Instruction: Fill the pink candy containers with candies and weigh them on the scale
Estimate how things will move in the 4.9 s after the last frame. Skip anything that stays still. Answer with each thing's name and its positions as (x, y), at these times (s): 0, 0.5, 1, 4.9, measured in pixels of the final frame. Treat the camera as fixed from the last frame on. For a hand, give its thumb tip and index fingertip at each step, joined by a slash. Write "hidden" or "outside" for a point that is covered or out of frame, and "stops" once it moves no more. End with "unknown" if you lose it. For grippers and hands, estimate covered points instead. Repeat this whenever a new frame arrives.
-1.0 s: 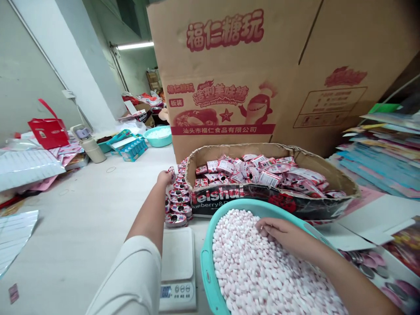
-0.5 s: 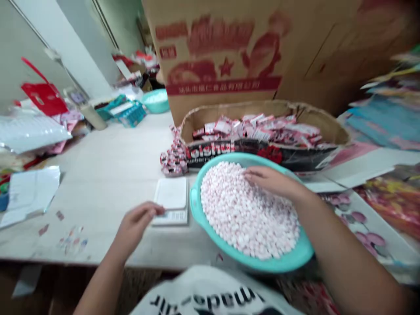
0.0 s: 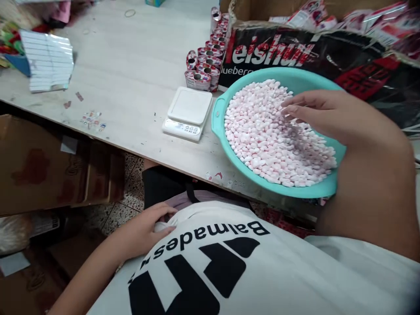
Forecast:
left hand: (175, 224)/(181, 214) (191, 198)/(190, 201) unknown
right hand: (284, 107)/(283, 112) (297, 87)/(295, 104) (282, 112)/(280, 104) unknown

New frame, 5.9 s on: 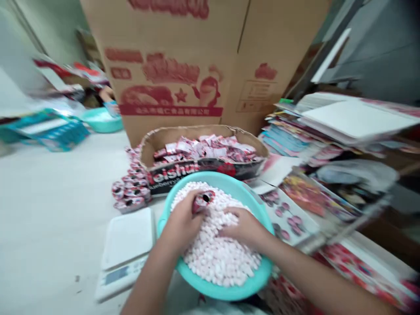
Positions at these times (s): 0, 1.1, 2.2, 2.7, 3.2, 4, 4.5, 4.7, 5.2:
pink oval candy container: (202, 201) (208, 208) (204, 210) (204, 209) (206, 209) (205, 207) (205, 209) (204, 209) (124, 226)
left hand: (203, 214)/(206, 194) (202, 217)/(209, 199) (203, 214)/(209, 197) (202, 216)/(210, 197) (200, 218)/(209, 200) (201, 215)/(208, 197) (202, 216)/(208, 198) (203, 214)/(209, 197) (133, 231)/(126, 214)

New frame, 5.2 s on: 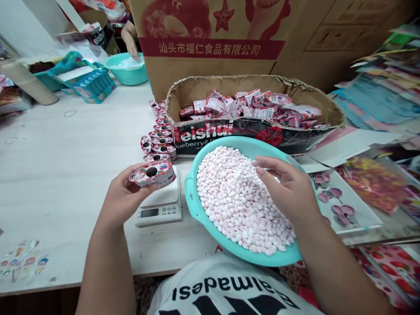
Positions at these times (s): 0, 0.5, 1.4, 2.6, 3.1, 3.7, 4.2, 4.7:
pink oval candy container: (152, 174) (157, 179) (157, 179) (236, 176) (232, 174) (239, 176) (242, 181) (233, 180)
left hand: (161, 180)/(154, 164) (102, 176)/(98, 167) (98, 175)/(98, 171) (234, 184)/(241, 169) (233, 182)/(238, 169) (234, 186)/(238, 169) (232, 190)/(239, 174) (226, 187)/(238, 171)
right hand: (256, 168)/(253, 161) (235, 196)/(232, 176) (240, 183)/(243, 183) (264, 166)/(260, 164) (265, 170)/(249, 154) (264, 199)/(259, 197) (250, 164)/(252, 159) (245, 169)/(245, 164)

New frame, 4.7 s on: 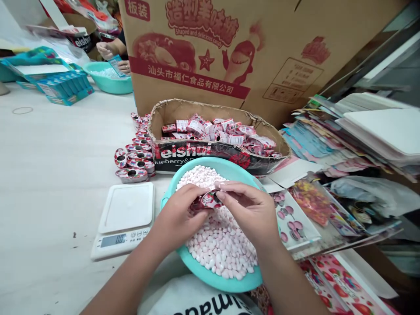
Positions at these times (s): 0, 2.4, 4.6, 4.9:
pink oval candy container: (208, 200) (219, 203) (126, 204) (114, 199)
left hand: (201, 208)/(212, 192) (206, 213)/(214, 197) (118, 216)/(115, 193) (121, 207)/(107, 196)
right hand: (218, 192)/(219, 187) (219, 205)/(218, 198) (217, 200)/(219, 194) (213, 216)/(207, 200)

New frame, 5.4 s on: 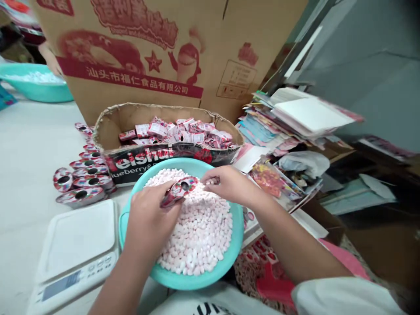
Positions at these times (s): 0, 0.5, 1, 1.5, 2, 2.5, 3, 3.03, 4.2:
pink oval candy container: (179, 190) (170, 196) (168, 196) (172, 191) (170, 190) (172, 189) (172, 192) (172, 192) (22, 250)
left hand: (178, 198)/(178, 182) (174, 201)/(174, 188) (173, 200)/(170, 186) (173, 200)/(171, 187) (170, 199)/(166, 183) (173, 200)/(169, 186) (171, 202)/(169, 186) (170, 202)/(168, 186) (29, 260)/(16, 241)
right hand: (203, 189)/(198, 187) (187, 187)/(179, 190) (181, 187)/(168, 189) (175, 190)/(163, 186) (198, 194)/(195, 185) (201, 190)/(198, 191) (203, 173)/(199, 173) (207, 173)/(203, 173) (203, 213)/(202, 207)

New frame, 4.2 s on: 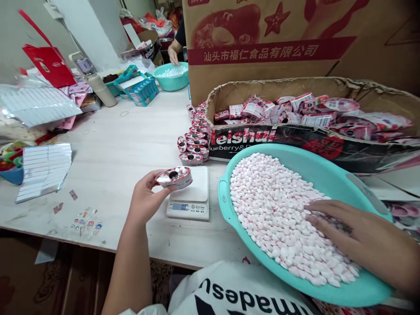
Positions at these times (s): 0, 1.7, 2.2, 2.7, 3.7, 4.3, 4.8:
pink oval candy container: (175, 178) (185, 180) stops
left hand: (177, 185)/(171, 172) (170, 176)/(171, 171) (188, 181)/(186, 172) (182, 179)/(183, 174) (178, 179)/(181, 168) (186, 182)/(191, 175) (190, 180)/(192, 174)

